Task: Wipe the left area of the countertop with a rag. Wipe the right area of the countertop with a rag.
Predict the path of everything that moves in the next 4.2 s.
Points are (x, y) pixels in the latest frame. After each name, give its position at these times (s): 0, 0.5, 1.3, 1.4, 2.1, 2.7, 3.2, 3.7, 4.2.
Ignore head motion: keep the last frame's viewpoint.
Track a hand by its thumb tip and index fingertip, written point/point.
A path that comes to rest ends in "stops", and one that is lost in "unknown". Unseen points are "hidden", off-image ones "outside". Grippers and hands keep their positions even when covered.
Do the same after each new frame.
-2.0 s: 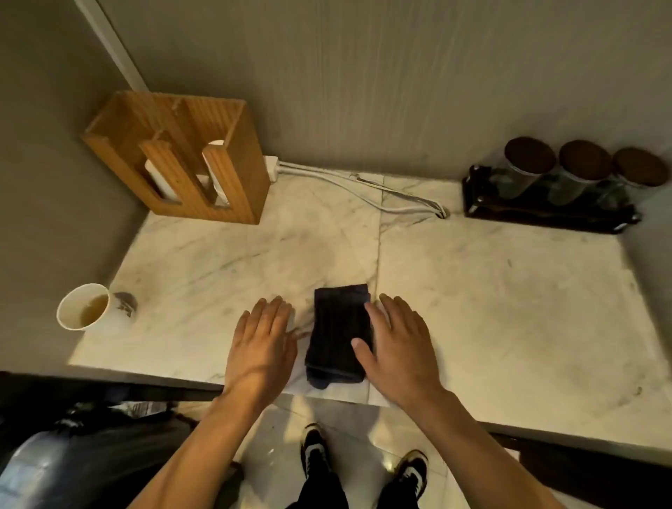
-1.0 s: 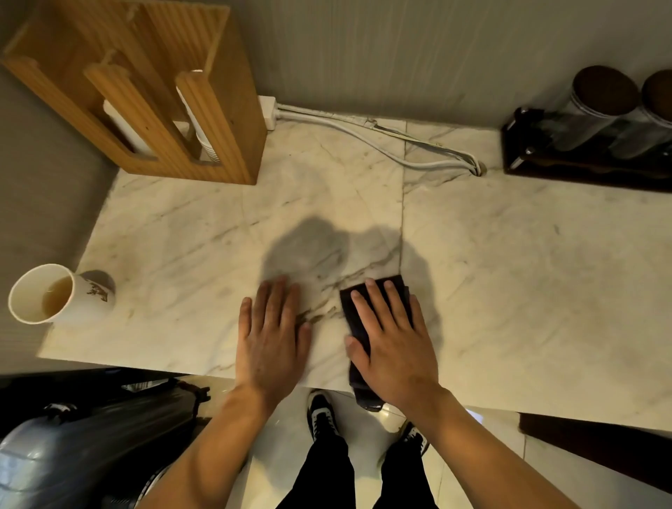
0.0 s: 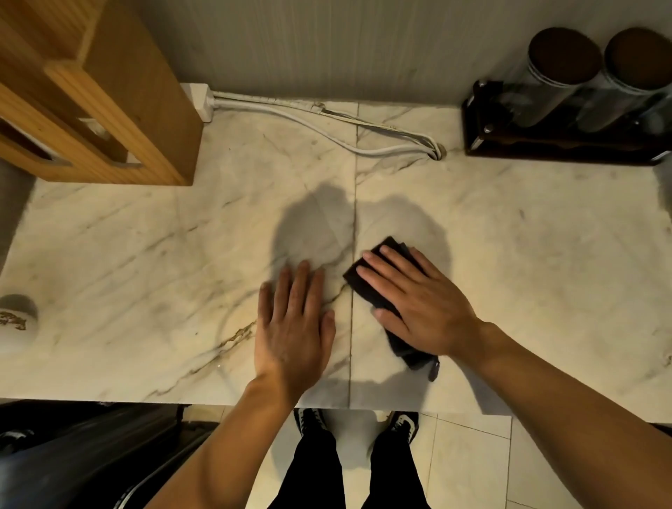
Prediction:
dark folded rag: (393, 301) (393, 231) (439, 258) (442, 280) (454, 359) (492, 358) (497, 291) (496, 211) (533, 224)
left hand: (326, 309)/(312, 272) (325, 309)/(313, 272) (324, 310)/(312, 273) (326, 309)/(313, 273) (351, 314)/(337, 275) (407, 306)/(392, 269) stops
right hand: (375, 306)/(365, 264) (369, 220)/(382, 182) (408, 247)/(457, 222) (405, 268)/(457, 240) (423, 357)/(453, 310) (491, 381)/(473, 335) (480, 299)/(476, 260) (476, 200)/(492, 170) (514, 212)/(535, 184)

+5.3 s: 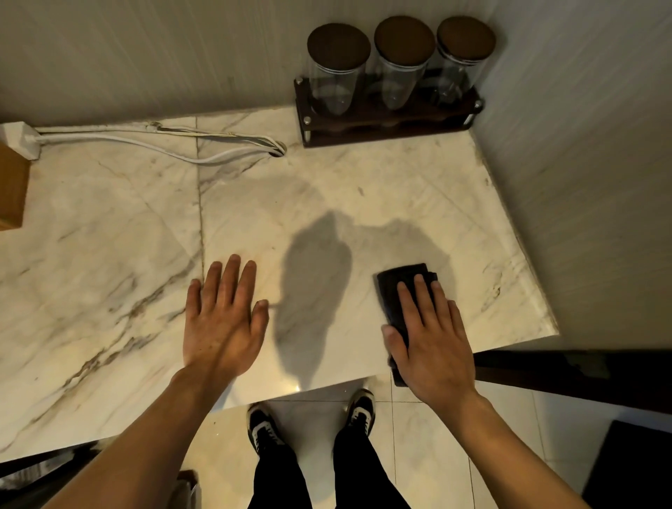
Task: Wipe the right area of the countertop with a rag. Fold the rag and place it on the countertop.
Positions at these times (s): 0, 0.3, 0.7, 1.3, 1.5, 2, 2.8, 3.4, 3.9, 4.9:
dark folded rag: (412, 320) (450, 332) (459, 303) (423, 230) (415, 205) (436, 175) (498, 275) (517, 322) (525, 362) (431, 452)
left hand: (260, 300)/(246, 264) (260, 301)/(246, 266) (261, 303)/(247, 269) (320, 260)/(302, 230) (323, 256)/(301, 227) (321, 259)/(302, 229) (322, 258)/(303, 226) (321, 260)/(303, 224) (323, 263)/(304, 228) (370, 354)/(379, 376)
right hand: (392, 326)/(408, 286) (432, 338)/(442, 297) (442, 310)/(449, 269) (407, 230)/(415, 196) (398, 201)/(407, 171) (426, 162)/(438, 139) (492, 271)/(510, 247) (513, 325)/(532, 297) (525, 358)/(536, 333) (437, 395)/(406, 419)

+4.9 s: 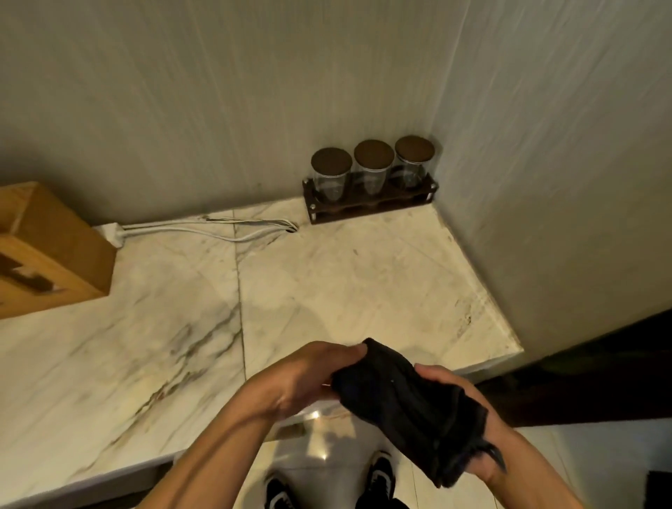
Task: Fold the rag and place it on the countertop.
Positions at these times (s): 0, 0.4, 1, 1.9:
dark folded rag: (410, 409) (351, 371) (249, 393) (205, 361)
left hand: (364, 348)/(373, 368) (309, 336)/(315, 332) (209, 392)/(218, 385) (183, 404)/(184, 412)
right hand: (409, 369)/(390, 387) (405, 321)/(355, 348) (286, 384)/(282, 371) (223, 320)/(214, 308)

